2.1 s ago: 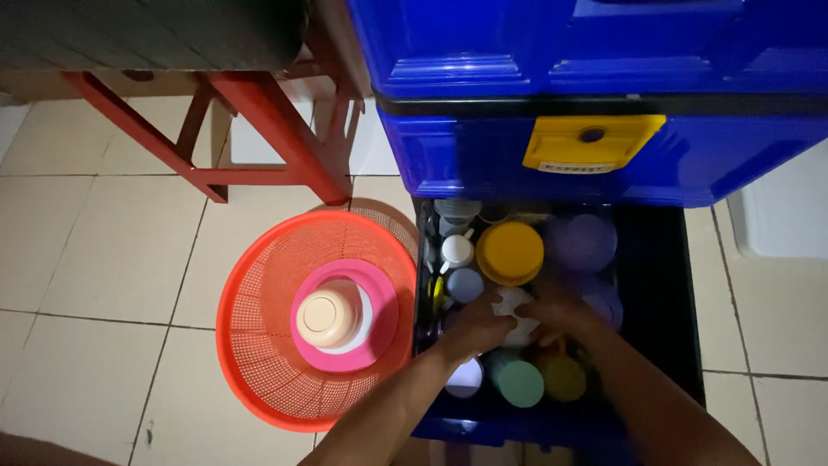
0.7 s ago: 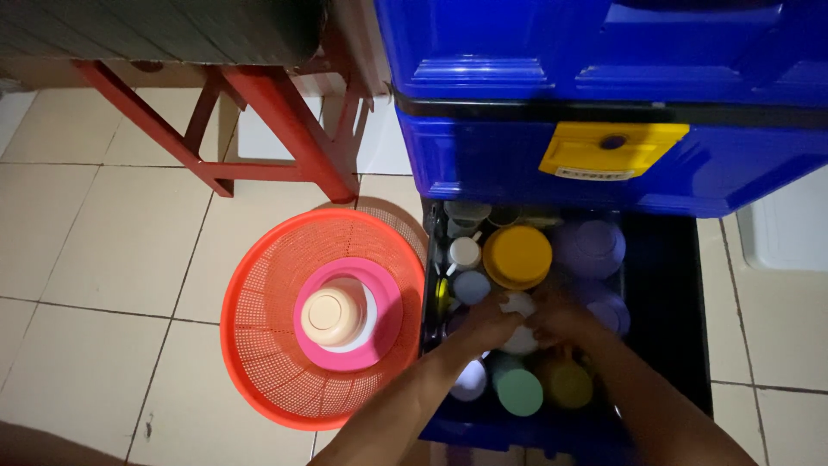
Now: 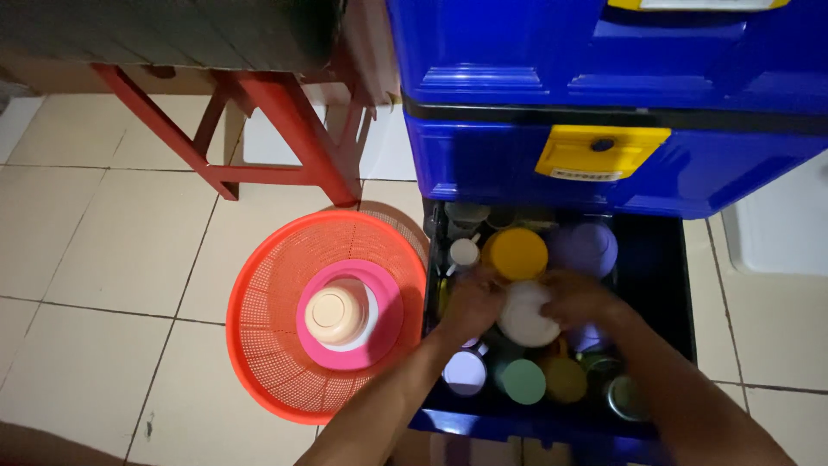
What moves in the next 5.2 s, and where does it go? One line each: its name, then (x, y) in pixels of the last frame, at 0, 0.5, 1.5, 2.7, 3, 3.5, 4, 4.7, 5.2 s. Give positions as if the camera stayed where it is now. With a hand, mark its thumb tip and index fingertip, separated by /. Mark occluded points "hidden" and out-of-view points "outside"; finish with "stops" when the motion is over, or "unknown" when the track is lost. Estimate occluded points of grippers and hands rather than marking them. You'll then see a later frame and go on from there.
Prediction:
white plastic bowl: (529, 315) (512, 281) (322, 291) (329, 317) stops
left hand: (506, 290)/(501, 280) (482, 277)/(472, 264) (306, 299)/(281, 282) (314, 323)/(303, 316) (321, 323)/(311, 316) (320, 322)/(308, 317) (283, 283)/(289, 284) (515, 306)/(513, 271) (514, 269)/(497, 254)
right hand: (541, 311)/(538, 289) (546, 279)/(541, 261) (346, 284)/(361, 271) (340, 307)/(347, 292) (344, 307)/(352, 290) (347, 306)/(353, 293) (382, 279)/(383, 275) (561, 258)/(560, 252) (545, 268)/(541, 251)

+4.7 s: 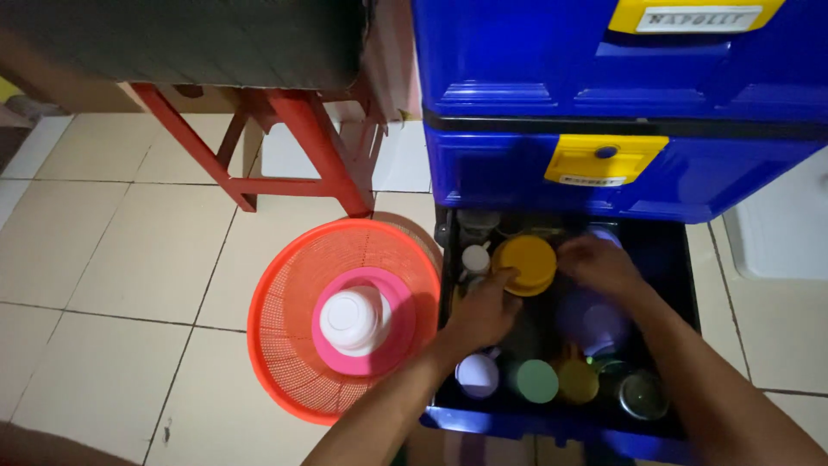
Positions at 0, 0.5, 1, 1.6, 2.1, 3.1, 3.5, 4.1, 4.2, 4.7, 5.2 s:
yellow plastic bowl: (525, 264) (519, 268) (520, 271) (527, 267) (528, 254) (536, 249) (522, 239) (449, 221) (436, 223) (341, 268) (337, 314)
left hand: (516, 302)/(513, 270) (515, 272)/(499, 258) (518, 276)/(508, 265) (522, 273)/(506, 257) (504, 259)/(491, 243) (501, 245)/(489, 235) (505, 235)/(484, 221) (410, 217)/(414, 209) (397, 223)/(397, 210) (294, 276)/(294, 263) (298, 320)/(304, 312)
right hand: (558, 260)/(557, 255) (544, 272)/(540, 256) (545, 272)/(537, 256) (553, 264)/(562, 249) (548, 250)/(549, 242) (557, 257)/(550, 233) (553, 220)/(543, 215) (544, 221)/(538, 223) (506, 218)/(498, 215) (345, 267)/(348, 259) (333, 306)/(340, 298)

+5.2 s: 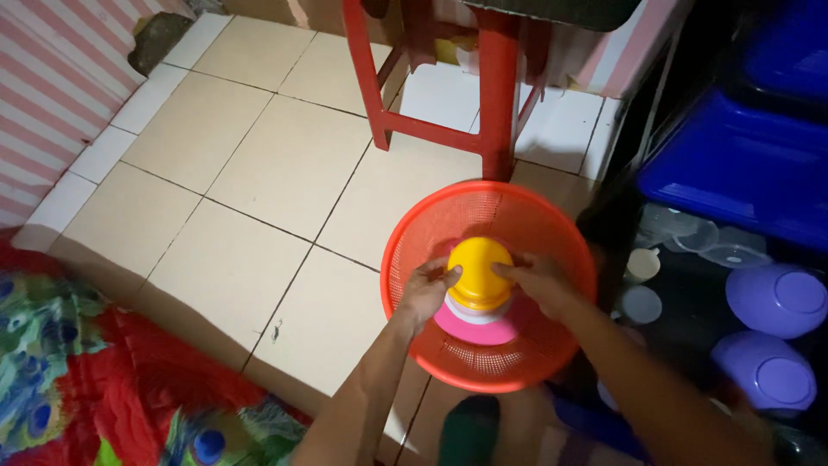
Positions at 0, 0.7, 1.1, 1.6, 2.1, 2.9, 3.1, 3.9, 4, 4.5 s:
purple plastic bowl: (765, 371) (765, 371) (765, 371) (765, 371) (765, 371) (765, 371) (781, 371) (762, 371) (758, 372) (746, 373)
left hand: (459, 268)/(459, 261) (461, 280)/(455, 277) (461, 281)/(452, 276) (458, 271)/(445, 265) (620, 272)/(621, 247) (755, 335)/(744, 320) (754, 351)/(735, 340) (745, 365)/(722, 362) (737, 363)/(713, 358) (709, 362)/(705, 359)
right hand: (496, 265)/(495, 259) (493, 276)/(494, 273) (493, 277)/(492, 274) (498, 274)/(502, 268) (626, 258)/(614, 258) (821, 336)/(816, 336) (786, 355)/(778, 357) (774, 372)/(769, 354) (773, 373)/(767, 361) (764, 373)/(758, 374)

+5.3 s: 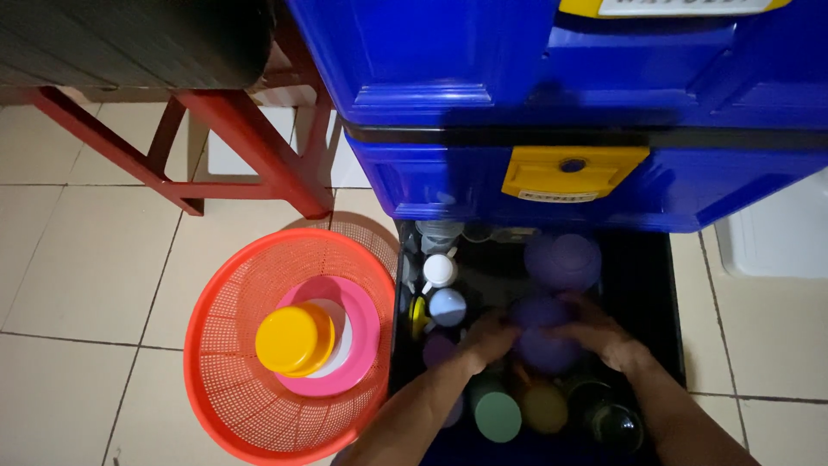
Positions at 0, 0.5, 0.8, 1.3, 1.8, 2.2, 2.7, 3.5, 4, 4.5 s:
purple plastic bowl: (543, 333) (542, 321) (530, 305) (424, 294) (282, 314) (276, 339) (278, 340) stops
left hand: (522, 329)/(521, 319) (508, 297)/(511, 293) (511, 291)/(509, 278) (402, 299)/(381, 258) (245, 318)/(240, 293) (245, 345)/(242, 328) (243, 347)/(239, 331) (245, 346)/(244, 333) (241, 345)/(241, 336) (231, 339)/(235, 339)
right hand: (549, 335)/(554, 302) (558, 309)/(548, 291) (555, 288)/(537, 274) (439, 282)/(432, 253) (277, 306)/(285, 280) (274, 327)/(281, 306) (279, 328)/(291, 304) stops

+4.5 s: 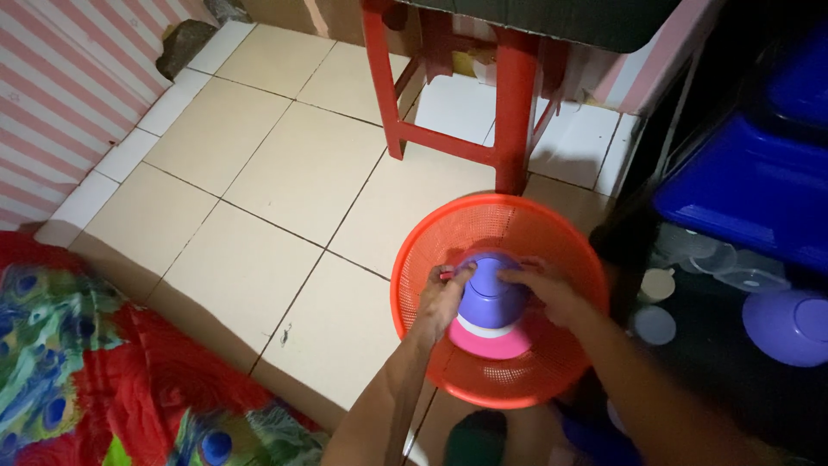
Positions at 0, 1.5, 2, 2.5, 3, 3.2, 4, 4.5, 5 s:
purple plastic bowl: (788, 326) (788, 326) (761, 346) (755, 355) (742, 362) (751, 362) (716, 368) (757, 374) (795, 360)
left hand: (471, 266)/(452, 270) (766, 347)/(747, 334) (744, 358)/(737, 346) (763, 365)/(745, 359) (752, 370)/(739, 363) (751, 370)/(744, 362) (696, 366)/(686, 371) (732, 371)/(730, 371) (776, 359)/(732, 330)
right hand: (502, 275)/(503, 261) (804, 365)/(809, 351) (807, 357)/(802, 338) (785, 355)/(775, 356) (767, 359)/(754, 361) (777, 362)/(759, 361) (746, 360)/(724, 362) (782, 372)/(786, 349) outside

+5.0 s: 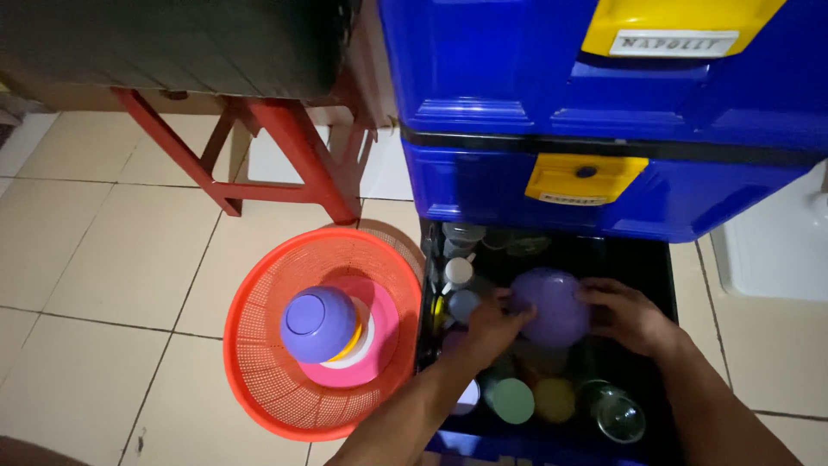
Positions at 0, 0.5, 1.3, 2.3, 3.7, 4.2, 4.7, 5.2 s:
purple plastic bowl: (550, 307) (444, 260) (290, 316) (312, 320) stops
left hand: (536, 311)/(514, 295) (422, 262)/(404, 233) (255, 325)/(253, 324) (276, 331)/(276, 332) (237, 310)/(232, 298) (339, 328)/(329, 301) (451, 379)/(451, 363) (458, 391)/(470, 369)
right hand: (585, 296)/(580, 283) (498, 247)/(482, 254) (302, 302)/(312, 291) (324, 309)/(330, 300) (365, 273)/(372, 274) (394, 326)/(398, 297) (497, 370)/(504, 353) (587, 404)/(592, 366)

